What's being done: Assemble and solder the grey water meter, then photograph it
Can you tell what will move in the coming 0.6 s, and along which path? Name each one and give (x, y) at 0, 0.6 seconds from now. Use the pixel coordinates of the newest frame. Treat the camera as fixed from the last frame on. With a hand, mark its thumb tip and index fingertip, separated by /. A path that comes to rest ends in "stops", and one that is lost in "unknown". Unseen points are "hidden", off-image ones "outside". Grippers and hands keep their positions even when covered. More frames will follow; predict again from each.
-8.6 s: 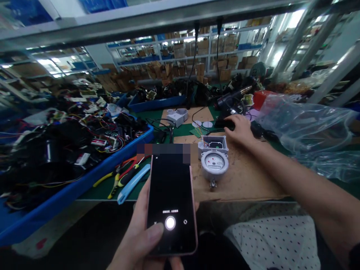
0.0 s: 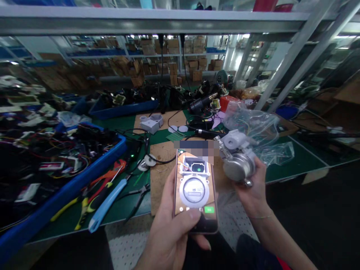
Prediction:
grey water meter: (237, 157) (221, 158)
right hand: (253, 156)/(242, 153) (210, 168)/(229, 150)

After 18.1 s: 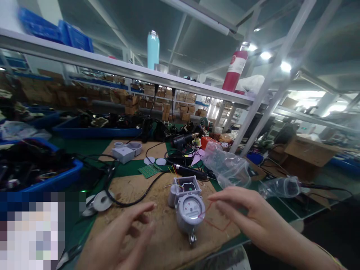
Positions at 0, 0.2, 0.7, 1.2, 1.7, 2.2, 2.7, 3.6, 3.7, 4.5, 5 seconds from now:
thin red wire: (217, 218) (191, 202) (190, 212) (183, 218) (165, 182) (167, 175) (180, 167) (196, 179) (196, 183) (181, 189) (187, 190)
left hand: (152, 226)/(150, 205) (171, 215)/(170, 195) (187, 224)/(190, 204) (178, 208)/(176, 220) (172, 209)/(174, 212) (183, 192)/(182, 188) (190, 184)/(194, 183) (189, 188)/(193, 183) (189, 187)/(192, 184) (171, 194)/(172, 190) (175, 181)/(179, 182)
right hand: (217, 205)/(208, 202) (203, 211)/(193, 207) (200, 221)/(189, 215) (192, 213)/(188, 213) (170, 166)/(169, 169) (173, 158)/(172, 160) (182, 153)/(182, 156) (186, 163)/(188, 167) (185, 167)/(188, 171) (184, 177)/(182, 178) (184, 174)/(183, 178)

